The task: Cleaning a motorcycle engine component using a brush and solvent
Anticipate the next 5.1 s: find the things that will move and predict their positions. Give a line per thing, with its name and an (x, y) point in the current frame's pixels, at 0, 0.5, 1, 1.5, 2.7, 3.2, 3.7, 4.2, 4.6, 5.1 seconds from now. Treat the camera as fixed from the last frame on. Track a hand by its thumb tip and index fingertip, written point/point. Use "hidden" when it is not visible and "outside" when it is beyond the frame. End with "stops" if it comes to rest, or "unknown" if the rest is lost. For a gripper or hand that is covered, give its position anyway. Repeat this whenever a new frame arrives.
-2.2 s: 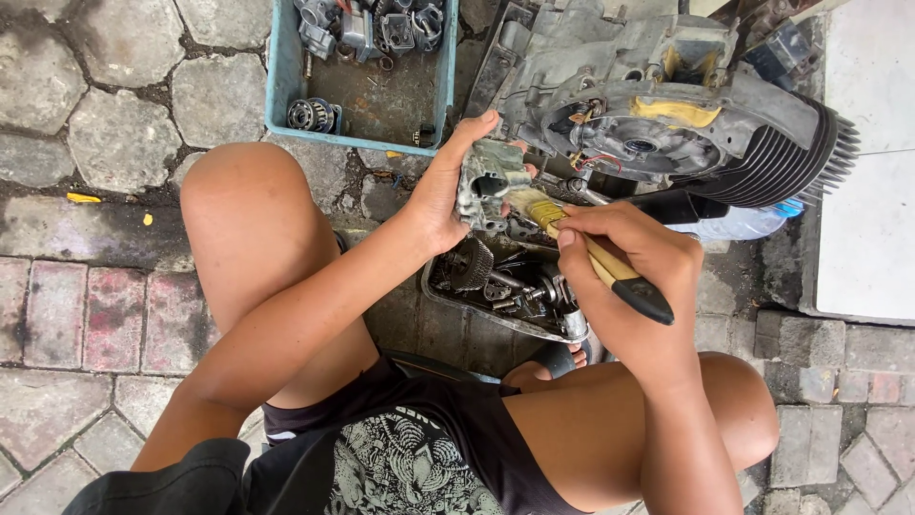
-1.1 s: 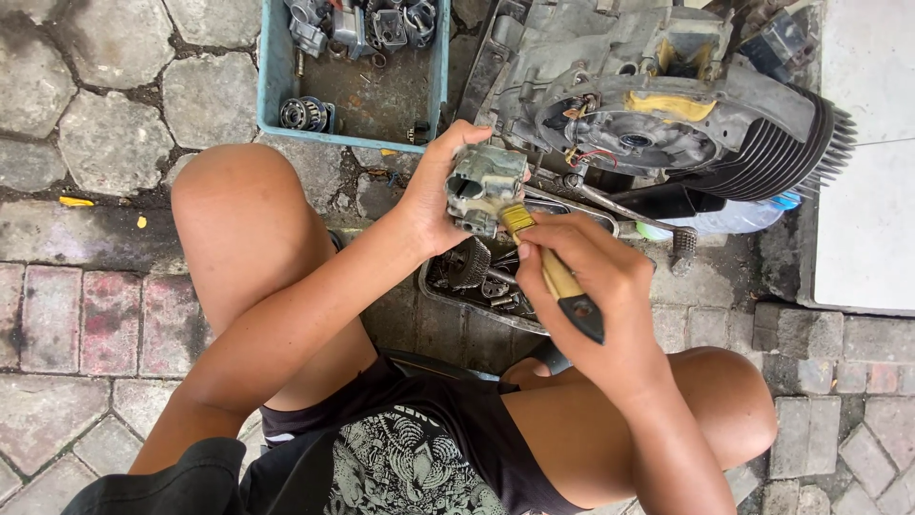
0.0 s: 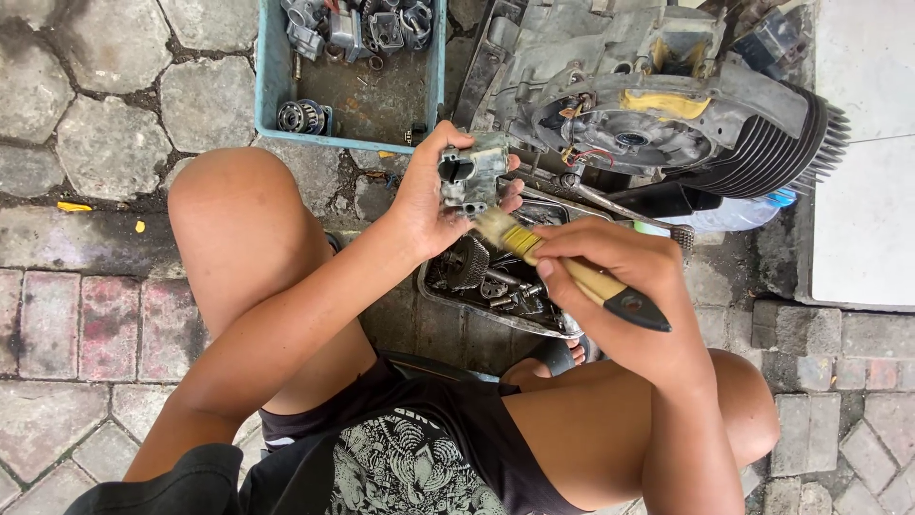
grey metal carburetor body: (473, 176) (465, 173) (462, 167) (471, 182) (490, 217) (487, 226) (481, 221) stops
wooden paintbrush with black tip: (572, 269) (546, 278) (550, 270) (605, 277) (566, 298) (573, 276) (552, 281) (553, 292) (570, 275) (570, 283)
left hand: (470, 137)/(504, 149) (458, 131)/(488, 137) (456, 130)/(490, 127) (455, 155)/(546, 144) (491, 212)/(502, 210) (510, 158)/(528, 209) (513, 178)/(521, 205) (505, 169)/(509, 198) (507, 166)/(510, 194) (510, 171)/(516, 201)
right hand: (543, 264)/(534, 259) (521, 280)/(508, 274) (532, 274)/(514, 263) (576, 265)/(567, 257) (544, 285)/(543, 282) (554, 276)/(548, 266) (527, 284)/(524, 280) (529, 299)/(521, 280) (547, 279)/(543, 264) (549, 276)/(548, 267)

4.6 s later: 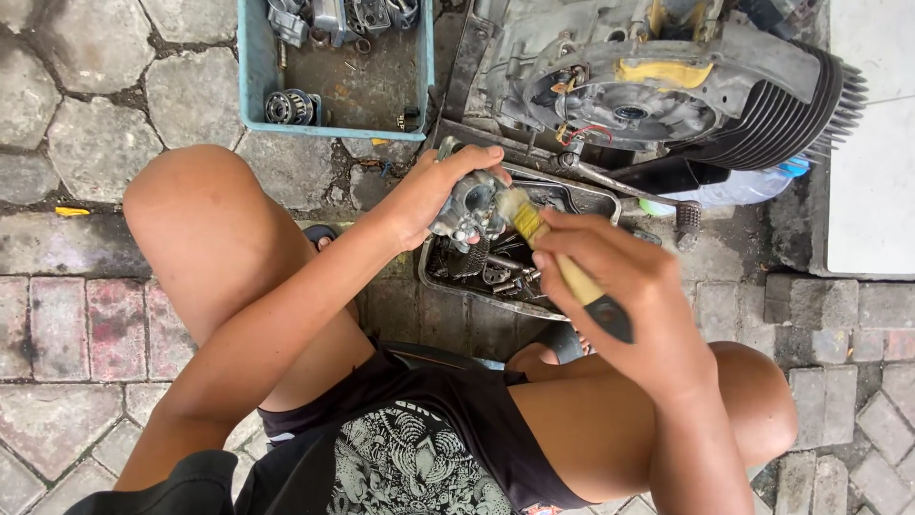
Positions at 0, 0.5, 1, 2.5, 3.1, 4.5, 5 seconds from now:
grey metal carburetor body: (470, 205) (470, 208) (471, 209) (481, 218) (481, 215) (470, 180) (456, 165)
wooden paintbrush with black tip: (565, 265) (563, 274) (576, 278) (577, 292) (566, 313) (531, 281) (528, 270)
left hand: (498, 149)/(503, 179) (501, 154)/(509, 186) (503, 157)/(508, 187) (480, 159)/(506, 207) (470, 144)/(506, 195) (453, 114)/(462, 112) (416, 126)/(450, 144)
right hand: (541, 269)/(535, 253) (541, 267)/(540, 257) (554, 271)/(548, 267) (544, 285)/(538, 281) (533, 308)/(531, 303) (508, 284)/(504, 275) (506, 270)/(501, 260)

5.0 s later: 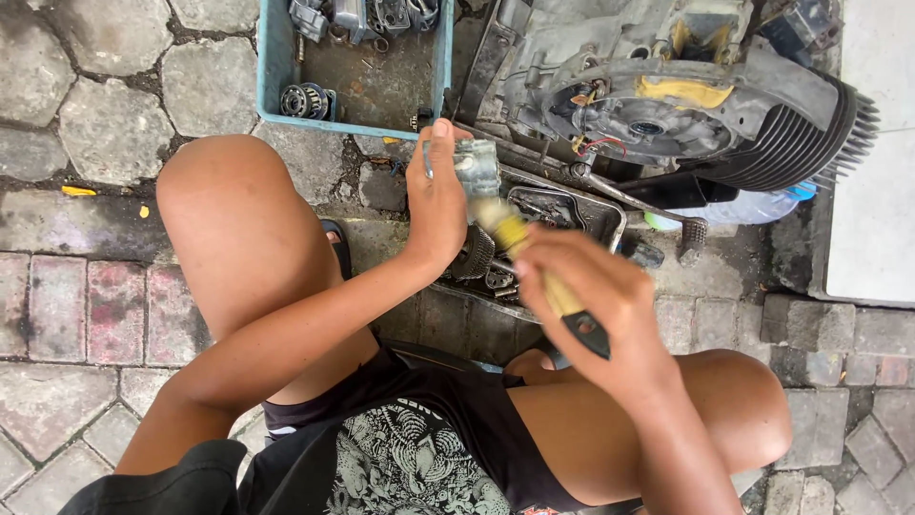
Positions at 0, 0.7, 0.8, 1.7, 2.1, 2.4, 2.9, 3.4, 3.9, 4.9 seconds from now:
grey metal carburetor body: (473, 169) (485, 177) (487, 175) (494, 183) (496, 183) (483, 174) (478, 177) stops
wooden paintbrush with black tip: (543, 278) (558, 292) (570, 281) (521, 301) (531, 297) (520, 292) (521, 293) (531, 293) (513, 301) (536, 323)
left hand: (437, 128)/(468, 148) (437, 97)/(511, 148) (438, 97)/(516, 148) (457, 106)/(536, 149) (468, 115)/(530, 143) (455, 112)/(512, 127) (450, 117)/(506, 132) (448, 119)/(507, 134) (441, 115)/(502, 132) (446, 118)/(512, 149)
right hand: (522, 276)/(517, 266) (526, 285)/(517, 274) (546, 272)/(540, 267) (498, 301)/(495, 276) (510, 279)/(509, 255) (502, 278)/(494, 256) (501, 283)/(494, 257) (514, 284)/(507, 264) (499, 292)/(494, 274) (516, 308)/(512, 294)

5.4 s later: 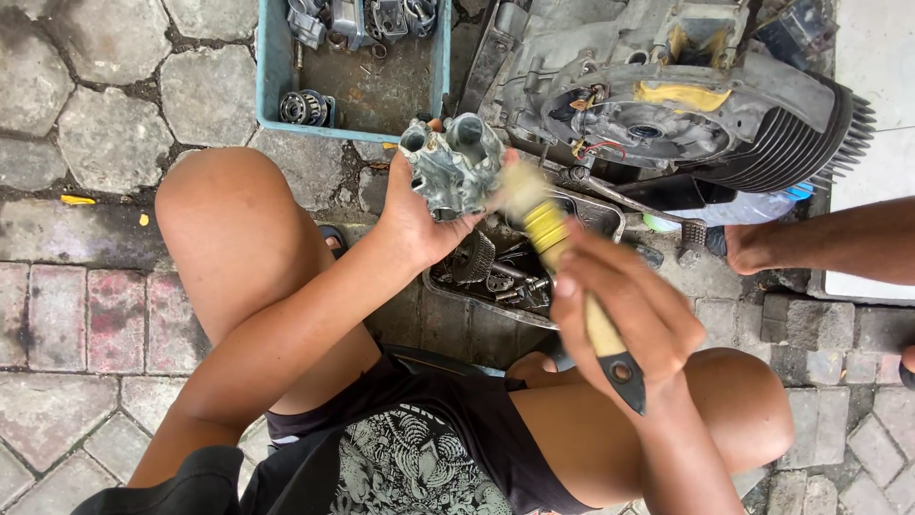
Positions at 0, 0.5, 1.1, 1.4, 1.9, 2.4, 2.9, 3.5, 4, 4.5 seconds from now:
grey metal carburetor body: (452, 166) (460, 202) (456, 250) (454, 255) (466, 255) (469, 257) (473, 255) stops
wooden paintbrush with black tip: (575, 289) (621, 320) (651, 288) (623, 270) (609, 261) (621, 239) stops
left hand: (433, 126)/(485, 134) (482, 134)/(484, 186) (508, 195)/(519, 250) (513, 205)/(509, 262) (508, 196)/(525, 193) (514, 201)/(524, 238) (512, 198)/(471, 226) (522, 193)/(527, 243) (522, 193)/(521, 241) (518, 193)/(482, 235)
right hand: (564, 280)/(562, 257) (601, 289)/(595, 307) (627, 271)/(610, 287) (615, 239)/(598, 258) (594, 228)/(592, 254) (599, 203)/(589, 225) (603, 202)/(600, 237) (608, 198)/(599, 218) (598, 200)/(588, 219) (594, 207)/(583, 231)

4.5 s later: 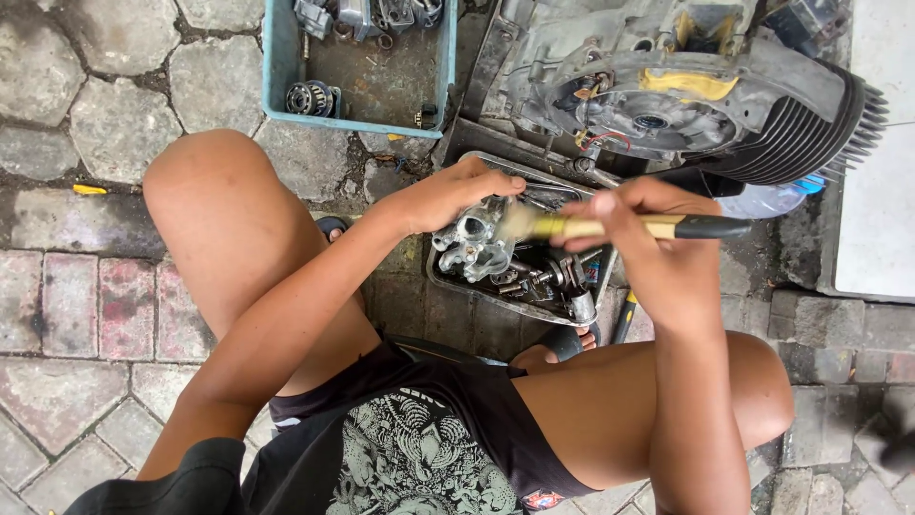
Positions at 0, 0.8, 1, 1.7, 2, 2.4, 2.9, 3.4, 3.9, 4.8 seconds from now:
grey metal carburetor body: (475, 239) (480, 245) (495, 235) (494, 213) (495, 191) (502, 251) (499, 255) (498, 252) (499, 251) (497, 234)
wooden paintbrush with black tip: (625, 226) (602, 235) (607, 215) (545, 220) (543, 237) (578, 214) (580, 231) (594, 244) (570, 239) (533, 269)
left hand: (519, 182)/(483, 224) (523, 180)/(518, 230) (516, 159)/(526, 197) (493, 164)/(479, 165) (495, 152)/(485, 158) (497, 183)/(527, 196) (494, 184)/(527, 187) (496, 196)/(528, 183) (487, 185)/(526, 189) (462, 169)/(518, 218)
right hand: (594, 195)/(583, 220) (579, 218)/(576, 228) (578, 199)/(577, 195) (513, 222)/(517, 225) (519, 228)/(521, 243) (558, 190)/(554, 212) (560, 206)/(560, 234) (578, 222)/(573, 252) (546, 240)/(554, 237) (505, 266)/(504, 271)

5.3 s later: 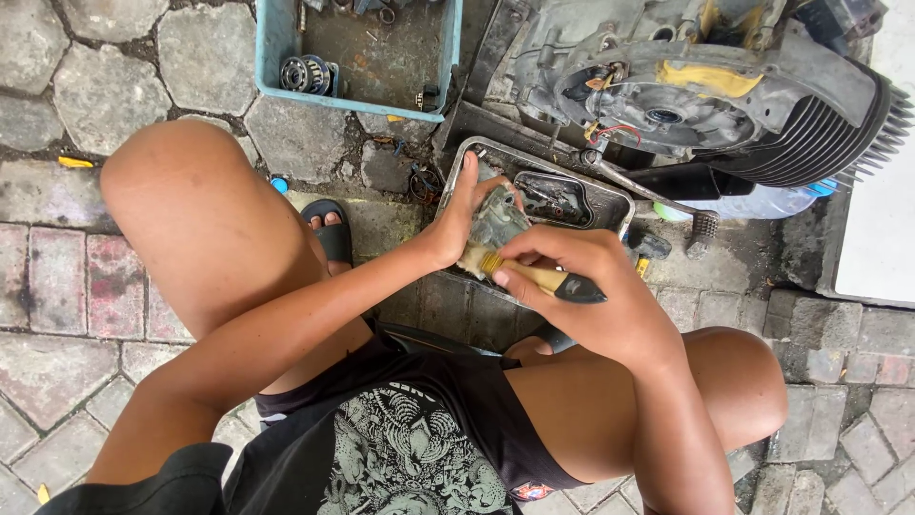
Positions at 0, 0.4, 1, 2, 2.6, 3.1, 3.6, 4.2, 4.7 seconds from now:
grey metal carburetor body: (497, 226) (500, 246) (474, 262) (490, 155) (518, 156) (475, 161) (484, 172) (504, 180) (498, 184)
wooden paintbrush with black tip: (532, 273) (582, 224) (623, 254) (621, 206) (565, 217) (610, 280) (634, 277) (611, 293) (619, 291)
left hand: (470, 156)/(522, 203) (486, 183)/(518, 213) (502, 178)/(540, 241) (481, 75)/(534, 119) (490, 103)/(533, 109) (460, 114)/(532, 121) (452, 118)/(537, 144) (481, 136)/(537, 154) (475, 138)/(531, 166)
right hand: (505, 273)/(497, 268) (558, 203)/(562, 201) (584, 243)/(592, 227) (608, 180)/(598, 156) (540, 194)/(562, 159) (602, 264)/(577, 250) (626, 250)/(616, 241) (599, 297)/(554, 301) (606, 291)/(567, 285)

